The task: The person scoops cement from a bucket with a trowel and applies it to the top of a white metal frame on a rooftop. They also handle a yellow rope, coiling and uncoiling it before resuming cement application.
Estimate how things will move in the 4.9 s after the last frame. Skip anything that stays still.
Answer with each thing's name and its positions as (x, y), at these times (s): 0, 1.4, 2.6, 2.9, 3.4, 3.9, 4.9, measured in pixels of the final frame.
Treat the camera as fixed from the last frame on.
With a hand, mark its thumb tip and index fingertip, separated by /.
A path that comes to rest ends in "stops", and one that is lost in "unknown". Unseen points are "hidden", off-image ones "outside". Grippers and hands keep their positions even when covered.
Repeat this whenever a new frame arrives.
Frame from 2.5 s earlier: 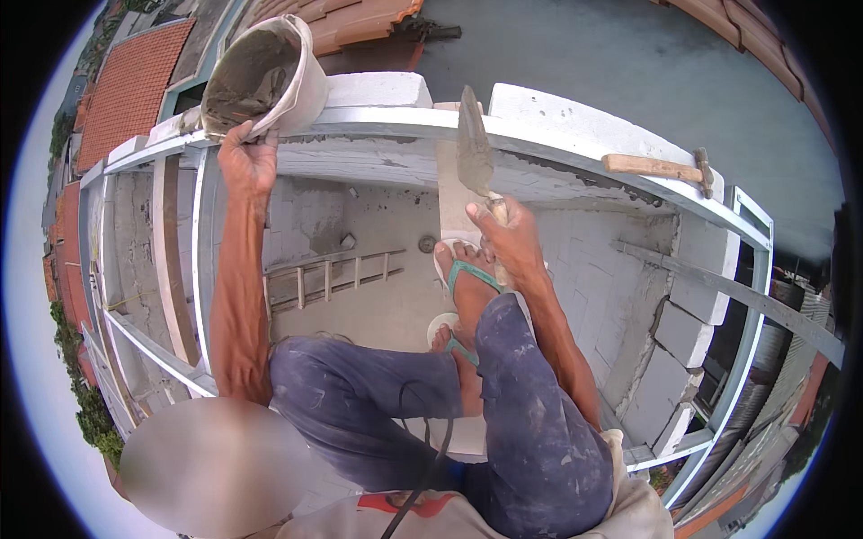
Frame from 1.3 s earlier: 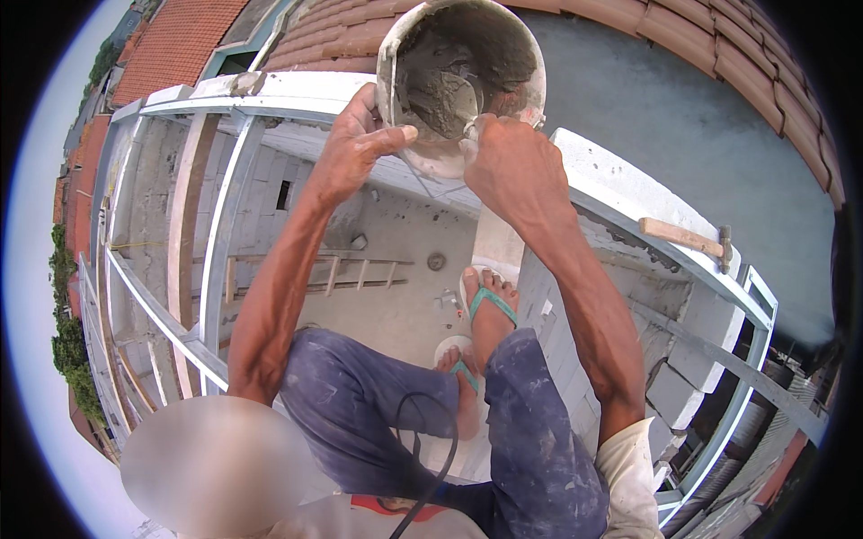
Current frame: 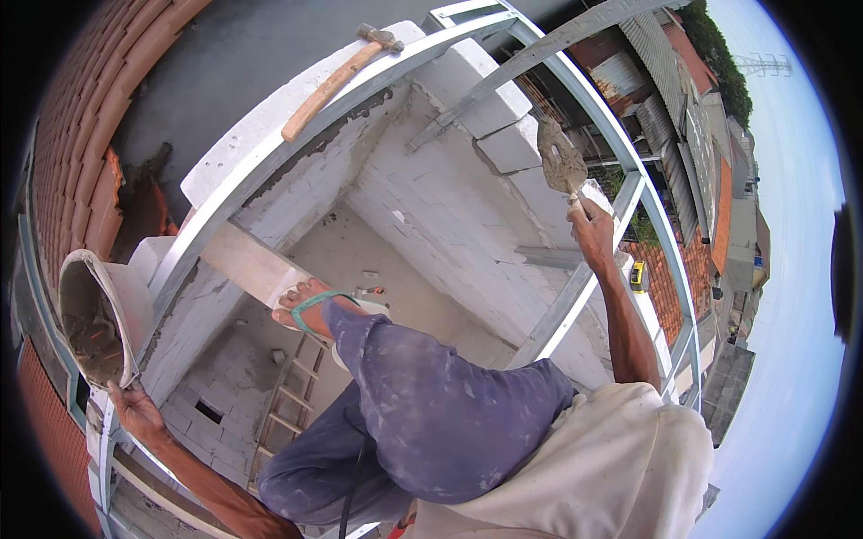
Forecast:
wooden-handled trowel: (564, 164) (546, 154) (536, 158) (562, 184) (134, 227) (112, 301) (114, 270)
left hand: (112, 388)/(107, 371) (110, 391)/(104, 373) (107, 382)/(104, 364) (111, 376)/(107, 361) (116, 366)/(122, 355) (150, 407)/(153, 401) (363, 500)/(369, 511)
right hand: (573, 213)/(571, 205) (543, 152)/(533, 155) (536, 178)/(542, 187) (560, 206)/(563, 220) (184, 260)/(165, 232) (110, 300)/(107, 286) (163, 417)/(171, 432)

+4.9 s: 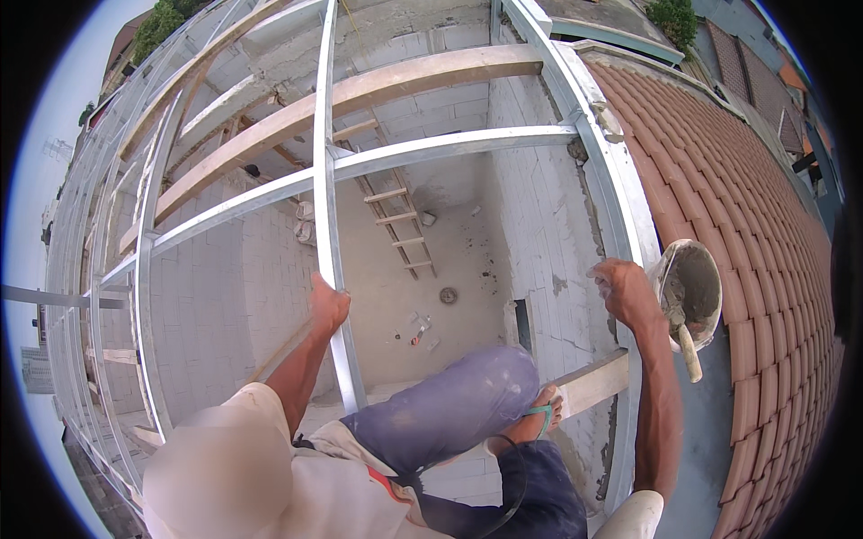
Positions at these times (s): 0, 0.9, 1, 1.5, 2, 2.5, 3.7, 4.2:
left hand: (344, 291)/(324, 279) (341, 307)/(316, 292) (344, 309)/(319, 295) (358, 305)/(338, 290) (373, 310)/(349, 287) (377, 308)/(353, 286) (367, 216)/(344, 217) (361, 227)/(347, 220)
right hand: (615, 286)/(599, 271) (618, 234)/(629, 221) (615, 242)/(630, 222) (582, 288)/(574, 275) (591, 345)/(600, 332) (739, 313)/(740, 285) (348, 108)/(341, 115) (345, 80)/(340, 86)

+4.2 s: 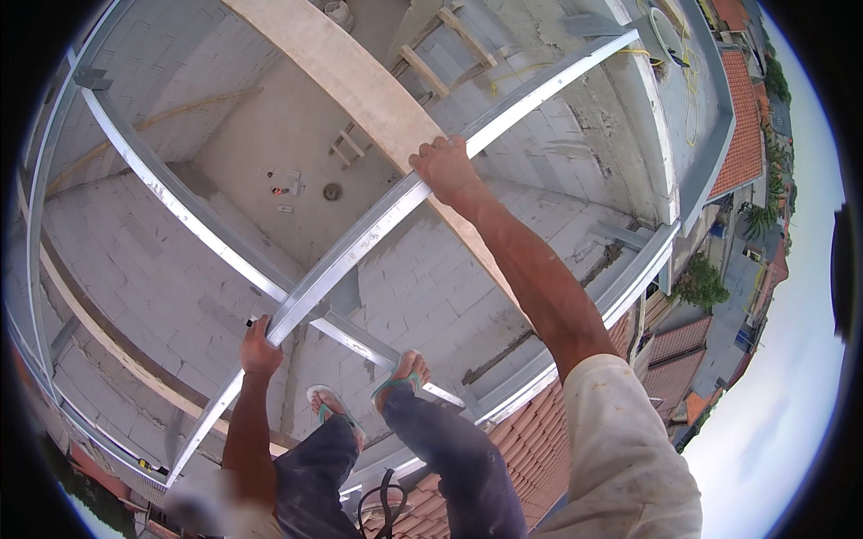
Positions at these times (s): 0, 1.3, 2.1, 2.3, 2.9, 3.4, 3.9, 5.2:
knotted yellow rope: (685, 88) (685, 88) (685, 88) (685, 88) (685, 88) (685, 88) (685, 88) (729, 99)
left hand: (271, 341)/(266, 316) (330, 301)/(307, 258) (364, 291)/(335, 251) (368, 291)/(336, 254) (373, 281)/(338, 246) (538, 114)/(524, 78) (566, 93)/(552, 48) (667, 96)/(656, 50)
right hand: (430, 172)/(418, 164) (410, 187)/(404, 176) (475, 149)/(461, 140) (476, 150)/(461, 141) (471, 175)/(450, 151) (631, 110)/(622, 98) (674, 84)/(673, 83) (795, 160)/(792, 148)

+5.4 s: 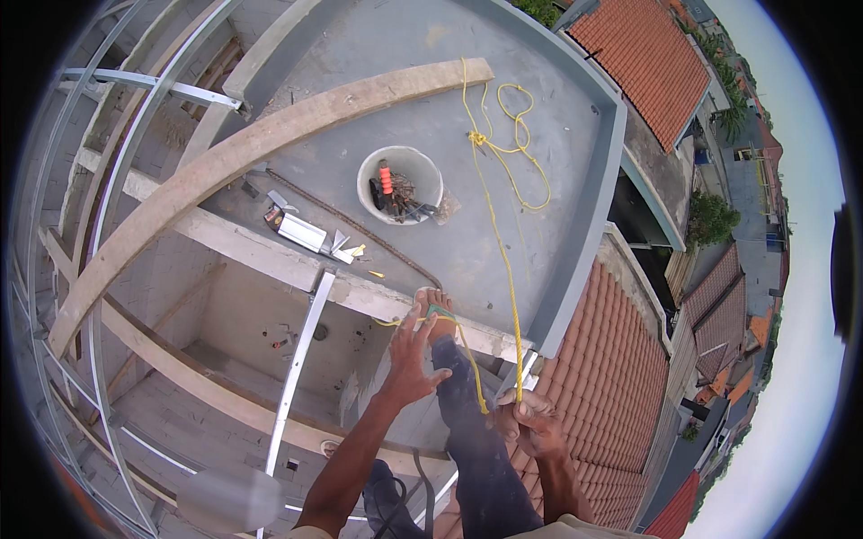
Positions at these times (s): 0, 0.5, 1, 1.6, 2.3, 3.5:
knotted yellow rope: (502, 243) (578, 322) (549, 366) (426, 403) (448, 395) (461, 442)
left hand: (449, 371)/(428, 320) (396, 461)/(397, 470) (418, 465)/(411, 472) (441, 477)/(441, 479) (461, 453)/(451, 454) (480, 483)/(463, 473)
right hand: (525, 405)/(501, 403) (630, 270)/(601, 264) (606, 376)/(603, 373) (476, 432)/(447, 444) (523, 397)/(527, 393) (510, 427)/(472, 434)

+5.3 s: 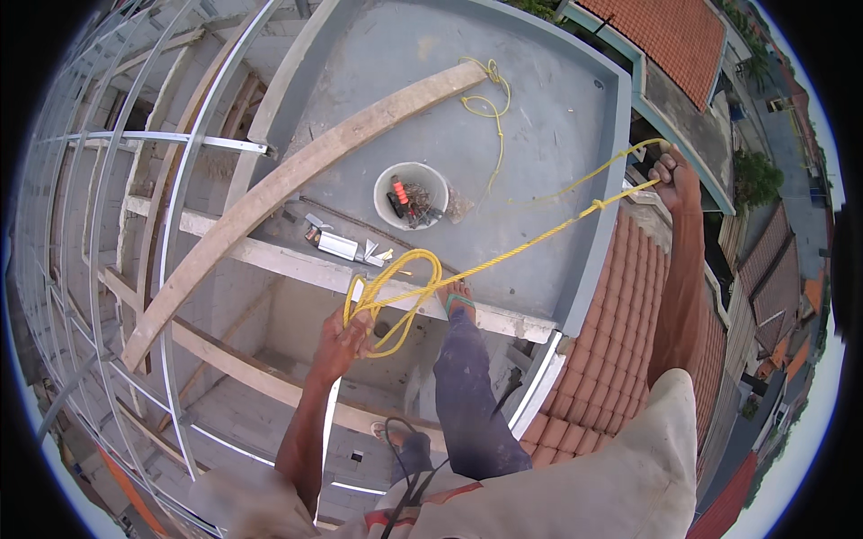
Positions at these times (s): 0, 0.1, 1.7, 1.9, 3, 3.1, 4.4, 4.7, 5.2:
knotted yellow rope: (398, 294) (395, 290) (234, 480) (180, 513) outside outside (346, 538) (337, 514) (333, 484)
left hand: (362, 314)/(368, 319) (369, 311)/(376, 317) outside outside outside/(314, 535) outside/(322, 534) (352, 531)/(357, 531) (333, 527)/(336, 524) (316, 495)/(326, 491)
right hand: (638, 166)/(631, 175) (693, 122)/(684, 127) (421, 421)/(431, 399) (472, 406)/(486, 393) (281, 521)/(357, 517) outside/(332, 534) (258, 498)/(270, 487) (295, 466)/(301, 456) (325, 445)/(321, 434)

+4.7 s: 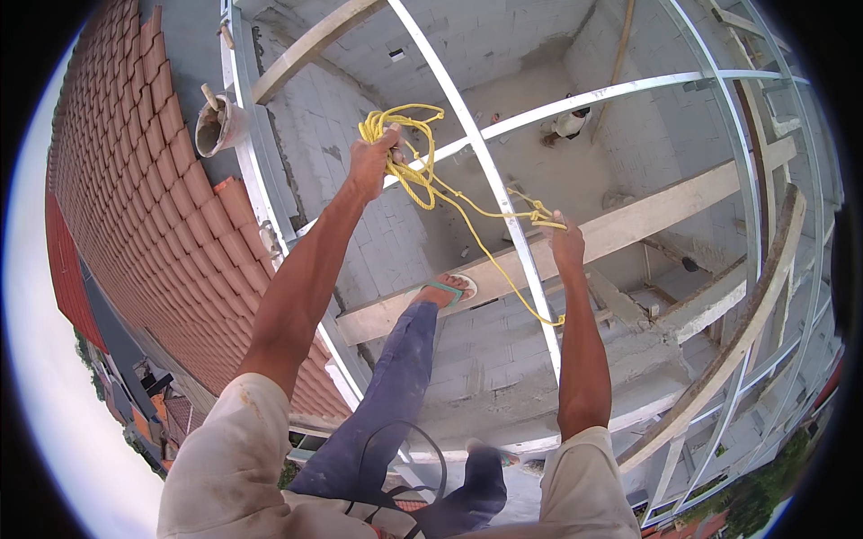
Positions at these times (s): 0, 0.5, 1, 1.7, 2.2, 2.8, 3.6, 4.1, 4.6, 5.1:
knotted yellow rope: (411, 159) (442, 145) (445, 144) (453, 164) (442, 140) (444, 146) (422, 104) (425, 106) (422, 107) (429, 116)
left hand: (392, 131)/(393, 140) (451, 101)/(438, 114) (466, 114)/(443, 115) (458, 115)/(440, 115) (430, 68)/(411, 69) (432, 71)/(412, 73) (412, 42)/(397, 48) (408, 33)/(390, 36) stops
right hand: (552, 209)/(546, 218) (508, 220)/(522, 224) (512, 226)/(521, 231) (511, 232)/(520, 236) (505, 238)/(520, 238) (506, 220)/(511, 220) (486, 166)/(494, 177) (488, 174)/(495, 184) stops

